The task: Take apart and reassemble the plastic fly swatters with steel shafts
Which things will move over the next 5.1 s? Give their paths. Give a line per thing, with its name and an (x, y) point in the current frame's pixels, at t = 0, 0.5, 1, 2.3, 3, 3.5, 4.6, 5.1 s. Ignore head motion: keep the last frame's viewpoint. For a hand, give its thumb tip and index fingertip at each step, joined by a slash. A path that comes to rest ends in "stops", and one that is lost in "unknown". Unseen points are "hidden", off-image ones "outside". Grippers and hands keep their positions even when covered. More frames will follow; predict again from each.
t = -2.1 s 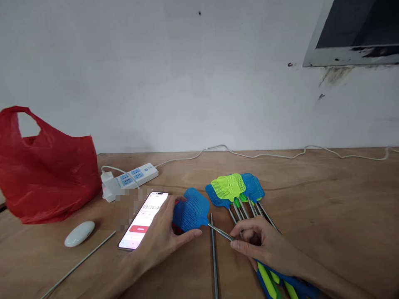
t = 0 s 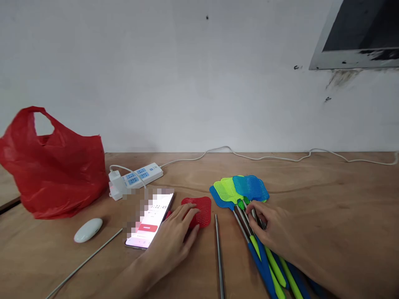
red swatter head: (198, 211) (198, 210) (198, 211) (198, 211) (198, 211) (198, 211) (199, 211) (201, 218)
red swatter handle grip: hidden hidden (202, 246) (204, 238) (208, 235) (208, 237) (248, 225) (241, 228)
steel shaft: (219, 256) (219, 256) (219, 256) (243, 204) (247, 208) (250, 209) (289, 206) (257, 198)
left hand: (197, 226)/(202, 215) (193, 222)/(198, 216) (201, 231)/(189, 241) (201, 246)/(201, 245) (205, 241)/(206, 240) (206, 242)/(205, 243) (199, 225)/(204, 216) (194, 232)/(203, 221)
right hand: (253, 215)/(250, 218) (248, 218)/(246, 223) (242, 230)/(238, 235) (248, 197)/(247, 200) (252, 199)/(251, 203) (251, 207)/(247, 208) (272, 208)/(264, 214) (243, 213)/(236, 215)

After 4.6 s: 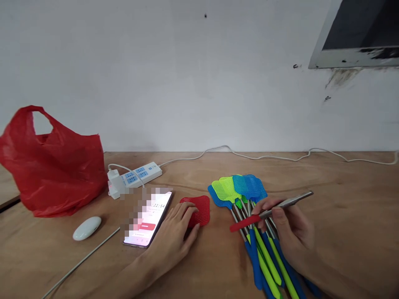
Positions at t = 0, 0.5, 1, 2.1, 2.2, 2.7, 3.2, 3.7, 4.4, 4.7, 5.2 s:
red swatter head: (196, 210) (199, 217) (200, 219) (199, 221) (197, 218) (196, 211) (192, 210) (190, 207) (192, 204) (203, 186) (212, 184)
red swatter handle grip: (244, 223) (238, 227) (262, 246) (272, 250) (274, 254) (293, 279) (296, 275) (296, 271) (287, 276) (267, 269) (249, 265)
steel shaft: (284, 205) (254, 197) (249, 195) (236, 206) (231, 210) (230, 232) (229, 230) (228, 229) (227, 230) (226, 216) (227, 213)
left hand: (197, 224)/(202, 215) (192, 231)/(201, 220) (197, 238)/(197, 220) (201, 237)/(196, 213) (201, 233)/(195, 209) (201, 221)/(195, 207) (197, 212)/(189, 194) (191, 206)/(184, 188) (193, 209)/(185, 185) (193, 216)/(192, 191) (196, 222)/(198, 205)
right hand: (268, 207)/(260, 213) (240, 212)/(234, 214) (240, 208)/(242, 191) (240, 221)/(231, 200) (240, 228)/(228, 206) (246, 250)/(229, 226) (243, 245)/(228, 225) (241, 242)/(224, 226) (234, 238)/(222, 225) (234, 228)/(226, 215) (233, 235)/(220, 223)

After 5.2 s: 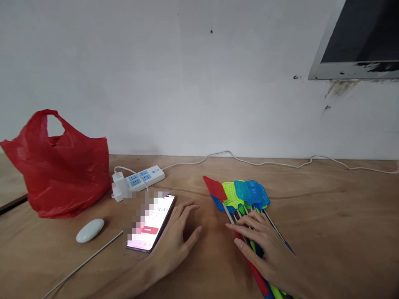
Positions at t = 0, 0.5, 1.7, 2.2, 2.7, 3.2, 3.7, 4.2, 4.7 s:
red swatter head: (215, 189) (215, 201) stops
red swatter handle grip: (254, 270) (246, 270) stops
steel shaft: (230, 218) (230, 234) stops
blue swatter head: hidden hidden (256, 195) (261, 195) (240, 179) (242, 185) (279, 188) (278, 214) (266, 230)
blue swatter handle grip: hidden hidden hidden (301, 273) (305, 256) (296, 265) (218, 241) (203, 240) (199, 238)
steel shaft: hidden hidden hidden (272, 221) (266, 208) (269, 225) (244, 218) (231, 227) (226, 231)
left hand: (199, 227)/(202, 210) (202, 234)/(207, 222) (208, 239)/(212, 212) (213, 246)/(219, 223) (213, 249)/(219, 222) (210, 243)/(216, 227) (205, 220)/(212, 229) (213, 241)/(213, 242) (209, 239)/(205, 242)
right hand: (236, 240)/(223, 228) (248, 218)/(245, 214) (275, 219)/(263, 210) (272, 217)/(265, 214) (256, 199)/(258, 193) (254, 202)/(254, 206) (259, 209)/(253, 208) (244, 228)/(234, 235) (252, 240)/(238, 227)

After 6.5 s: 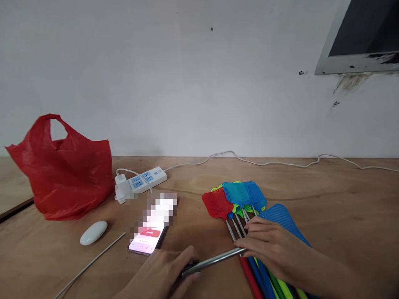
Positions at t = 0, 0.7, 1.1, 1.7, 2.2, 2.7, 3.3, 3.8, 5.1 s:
blue swatter head: (279, 228) (292, 232) (292, 233) (286, 236) (286, 230) (277, 234) (272, 222) (266, 233) (257, 219)
blue swatter handle grip: (178, 277) (188, 253) (206, 250) (208, 255) (199, 250) (191, 245) (192, 249) (193, 253) hidden
steel shaft: (215, 260) (226, 244) (230, 246) (233, 249) (228, 244) (226, 239) (220, 232) (219, 245) (216, 242)
left hand: (197, 268)/(195, 272) (198, 251)/(198, 258) (216, 254)/(213, 257) (218, 256)/(211, 261) (206, 253)/(198, 260) (204, 247)/(197, 252) (200, 242)/(196, 246) (204, 253)/(198, 259) (207, 250)/(192, 270)
right hand: (245, 244)/(233, 248) (257, 240)/(244, 241) (246, 243)/(233, 247) (240, 245)/(244, 254) (247, 243)/(245, 246) (265, 202)/(262, 201) (262, 210)/(264, 217) (259, 221)/(262, 228) (262, 218)/(257, 220)

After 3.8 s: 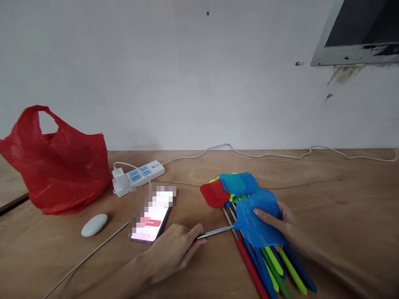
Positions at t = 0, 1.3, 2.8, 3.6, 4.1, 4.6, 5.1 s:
blue swatter head: (261, 218) (252, 205) (245, 207) (190, 184) stops
blue swatter handle grip: (193, 239) hidden (169, 266) (242, 236) (246, 249) (245, 224) (224, 227)
steel shaft: (217, 231) (214, 228) (191, 241) (202, 223) (208, 231) (263, 190) (260, 214)
left hand: (203, 239)/(198, 245) (206, 235)/(193, 253) (208, 224)/(204, 245) (204, 213)/(197, 223) (207, 223)/(205, 228) (204, 218)/(203, 220) (216, 242)/(215, 233)
right hand: (254, 208)/(257, 214) (257, 204)/(253, 207) (252, 197)/(257, 208) (247, 210)/(239, 218) (245, 262)/(238, 250) (254, 206)/(243, 211) (246, 215)/(241, 218)

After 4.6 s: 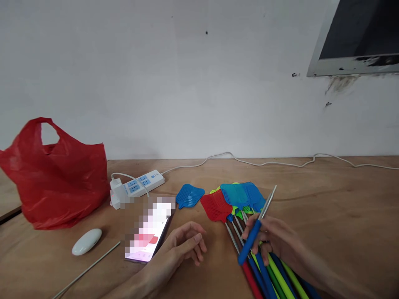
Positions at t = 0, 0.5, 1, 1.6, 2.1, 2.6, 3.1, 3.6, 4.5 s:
blue swatter head: (190, 196) (190, 196) (190, 196) (190, 196) (190, 196) (190, 195) (187, 203) (188, 211) (187, 212)
blue swatter handle grip: (249, 242) (227, 246) (216, 254) (201, 248) (195, 241) hidden hidden hidden hidden
steel shaft: (268, 203) (266, 230) (268, 229) (259, 229) (260, 232) (261, 232) (261, 231) (260, 240) (211, 263)
left hand: (204, 234)/(204, 236) (219, 263)/(217, 252) (212, 246)/(209, 270) (190, 266)/(194, 264) (190, 248)/(205, 241) (201, 237)/(193, 207) (203, 236)/(196, 216) (198, 241)/(196, 225) (198, 238)/(201, 223)
right hand: (259, 221)/(247, 226) (251, 231)/(245, 234) (263, 225)/(260, 229) (258, 224)/(255, 228) (259, 224)/(257, 226) (259, 223)/(257, 227) (258, 222)/(257, 224) (254, 219)/(253, 202) (249, 241)/(241, 237)

